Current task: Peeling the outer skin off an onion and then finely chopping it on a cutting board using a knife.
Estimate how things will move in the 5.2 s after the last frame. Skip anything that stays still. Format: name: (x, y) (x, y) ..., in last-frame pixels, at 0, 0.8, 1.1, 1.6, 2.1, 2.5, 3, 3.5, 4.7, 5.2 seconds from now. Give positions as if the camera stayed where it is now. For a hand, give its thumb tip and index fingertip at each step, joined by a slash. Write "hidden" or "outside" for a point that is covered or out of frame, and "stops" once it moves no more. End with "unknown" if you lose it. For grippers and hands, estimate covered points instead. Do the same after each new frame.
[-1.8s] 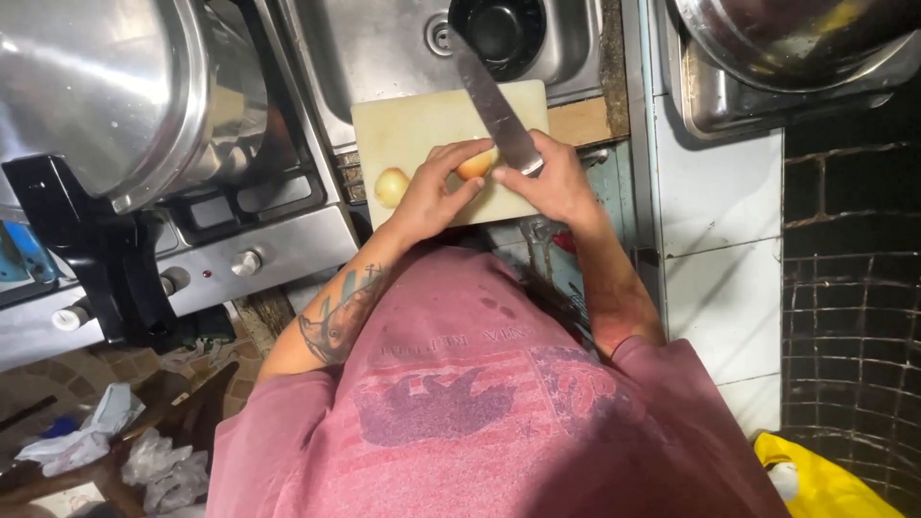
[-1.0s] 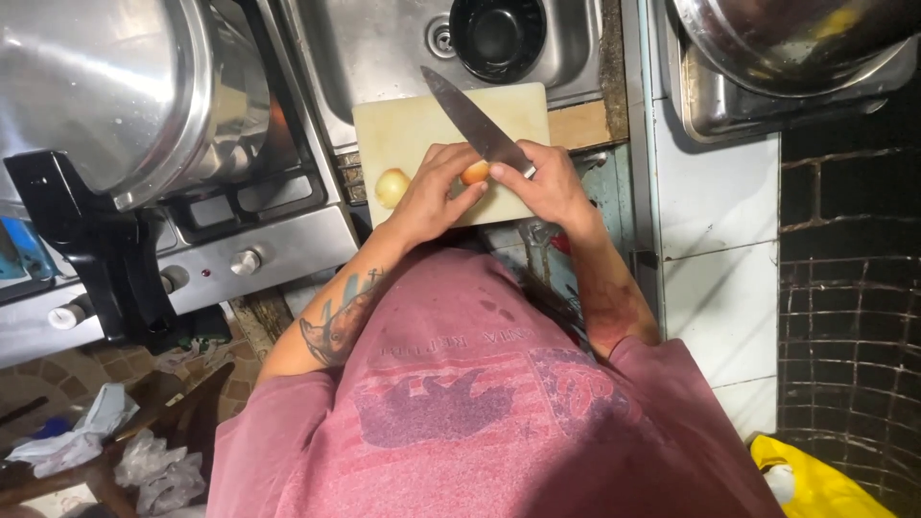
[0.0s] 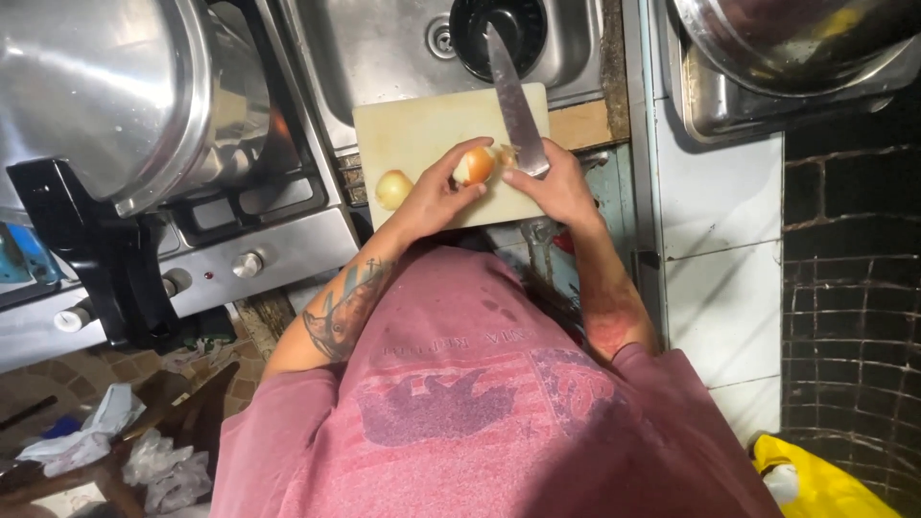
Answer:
large kitchen knife: (517, 111) (517, 112) (504, 112) (527, 110) (501, 113) (491, 126) (551, 99) (541, 102) (500, 118) (482, 140)
yellow onion: (473, 165) (472, 162) (477, 161) (470, 158) (477, 165) (472, 167) (487, 178) (463, 173) (477, 174) (478, 181)
left hand: (485, 187)/(489, 140) (483, 185)/(483, 139) (491, 183)/(486, 140) (484, 176)/(480, 138) (480, 183)/(484, 148) (483, 189)/(480, 151) (488, 190)/(498, 150) (465, 186)/(466, 146) (479, 192)/(488, 148) (477, 197)/(488, 168)
right hand: (498, 176)/(522, 161) (500, 172)/(527, 162) (491, 156)/(501, 166) (521, 158)/(522, 172) (486, 179)/(506, 160) (493, 166)/(503, 176) (533, 158)/(539, 168) (519, 174)/(539, 153) (491, 184)/(514, 166) (485, 191)/(519, 177)

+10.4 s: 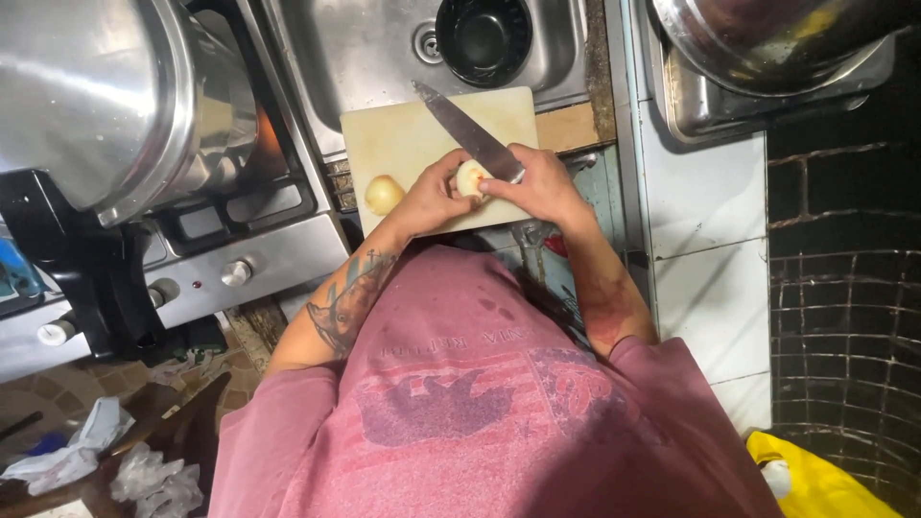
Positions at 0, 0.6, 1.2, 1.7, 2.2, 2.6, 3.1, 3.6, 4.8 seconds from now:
large kitchen knife: (475, 138) (475, 139) (475, 137) (467, 140) (515, 112) (535, 106) (576, 135) (559, 319) (551, 328)
yellow onion: (472, 180) (472, 178) (465, 176) (464, 177) (409, 134) (401, 136) (393, 139) stops
onion skin scraps: hidden hidden hidden hidden (502, 167) (502, 167) (521, 165) hidden hidden
left hand: (480, 203)/(481, 170) (475, 199)/(481, 168) (465, 196)/(473, 165) (472, 199)/(477, 162) (422, 157)/(408, 108) (421, 151)/(410, 108) (511, 188)/(526, 136) (574, 259)/(573, 259) (574, 255)/(589, 228)
right hand: (477, 186)/(509, 179) (477, 186)/(510, 177) (475, 176)/(496, 177) (474, 177)/(489, 175) (508, 170)/(527, 156) (520, 173)/(535, 156) (561, 181)/(566, 181) (538, 342)/(542, 343) (536, 349)/(544, 352)

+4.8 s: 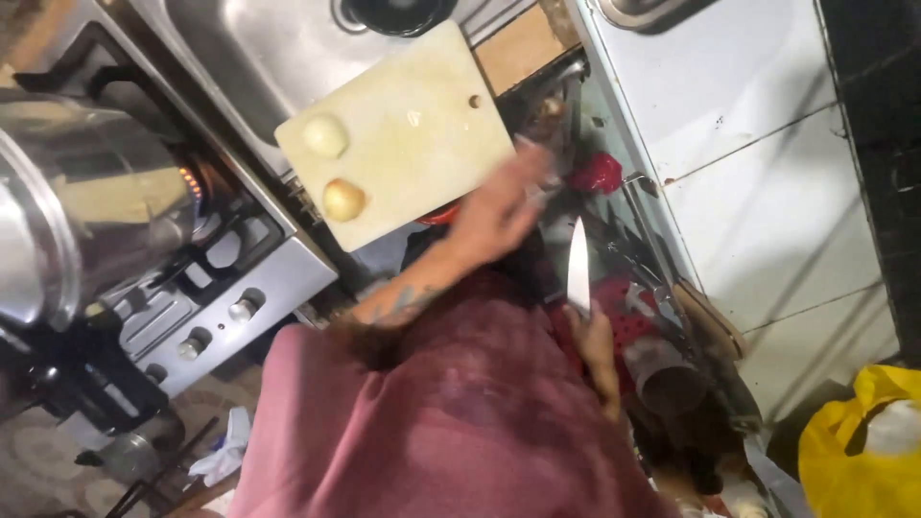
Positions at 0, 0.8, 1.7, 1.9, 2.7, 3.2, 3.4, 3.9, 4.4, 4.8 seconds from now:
large kitchen knife: (578, 279) (593, 260) (524, 215) (409, 189) (328, 249) (330, 243) (328, 239) (320, 246) (324, 236) (318, 244)
yellow onion: (343, 199) (343, 199) (371, 205) (363, 231) (314, 310) (300, 317) (297, 316) (295, 316) (287, 318) (286, 320)
left hand: (540, 209)/(549, 173) (571, 159)/(577, 121) (387, 217)/(353, 185) (391, 247)/(350, 204) (343, 328)/(316, 294) (327, 333)/(305, 302) (325, 332)/(301, 300) (320, 333)/(299, 301) (314, 335)/(291, 305) (311, 336)/(288, 306)
right hand: (563, 306)/(578, 305) (580, 288)/(598, 281) (515, 260)/(527, 240) (420, 243)/(428, 246) (347, 301)/(367, 285) (352, 294)/(370, 283) (349, 294)/(365, 279) (341, 297)/(356, 284) (350, 288)/(360, 277) (343, 293)/(351, 283)

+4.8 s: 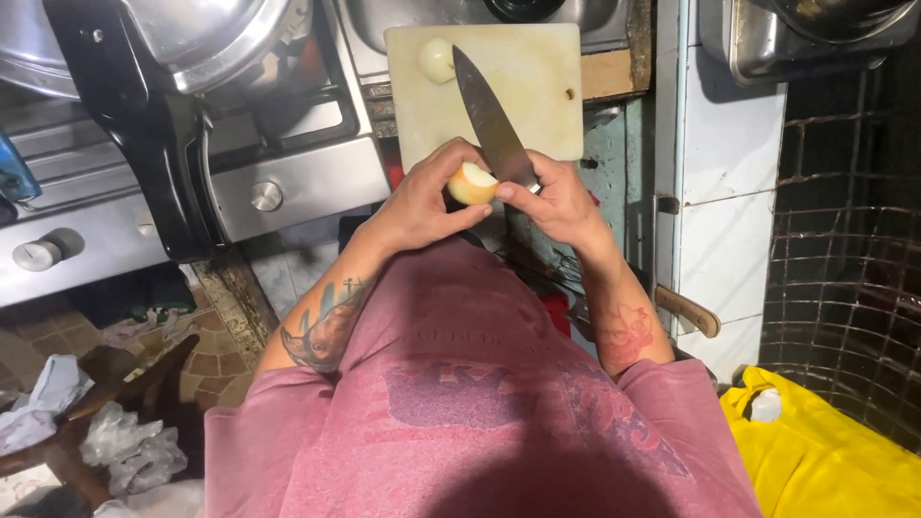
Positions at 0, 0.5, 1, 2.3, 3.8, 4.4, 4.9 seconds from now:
large kitchen knife: (497, 131) (489, 142) (495, 163) (496, 110) (517, 91) (544, 70) (561, 65)
yellow onion: (473, 183) (467, 184) (462, 182) (469, 165) (461, 138) (442, 128) (468, 128)
left hand: (490, 207)/(483, 170) (489, 211)/(473, 178) (494, 207)/(487, 163) (482, 183)/(485, 140) (474, 140)/(463, 105) (449, 131)/(429, 104) (470, 133)/(454, 109)
right hand: (499, 186)/(503, 182) (494, 184)/(503, 183) (498, 190)/(521, 197) (487, 175)/(501, 156) (511, 148)/(515, 153) (569, 97)/(558, 102) (574, 96)/(561, 118)

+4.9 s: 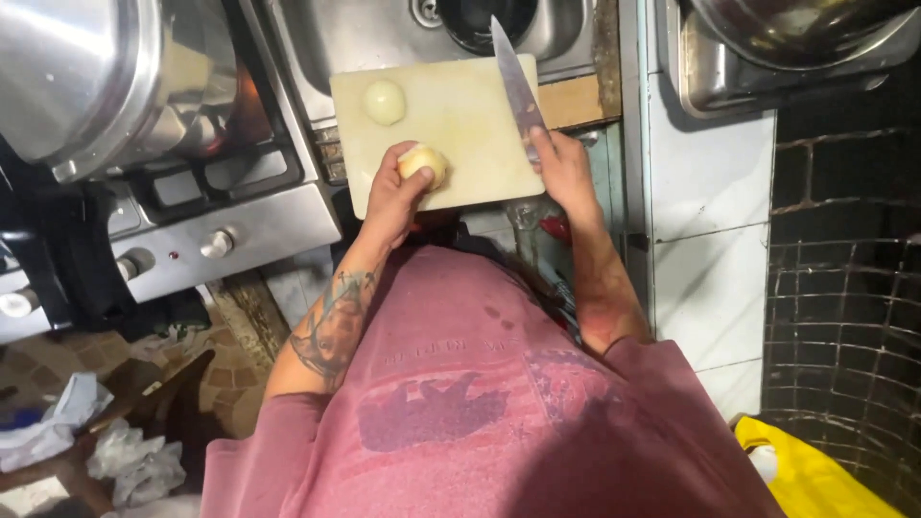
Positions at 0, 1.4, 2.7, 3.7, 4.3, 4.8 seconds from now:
large kitchen knife: (520, 98) (472, 113) (488, 111) (494, 104) (491, 113) (504, 113)
yellow onion: (423, 167) (457, 162) (470, 148) (474, 142) (470, 152) (459, 140)
left hand: (427, 171)/(414, 146) (450, 167)/(453, 138) (465, 145)/(460, 130) (460, 136)/(467, 116) (455, 136)/(472, 120) (442, 119)/(459, 109)
right hand: (534, 129)/(526, 150) (472, 166)/(484, 163) (479, 167)/(503, 161) (484, 154)/(494, 155) (486, 164)/(492, 163) (499, 158)/(507, 160)

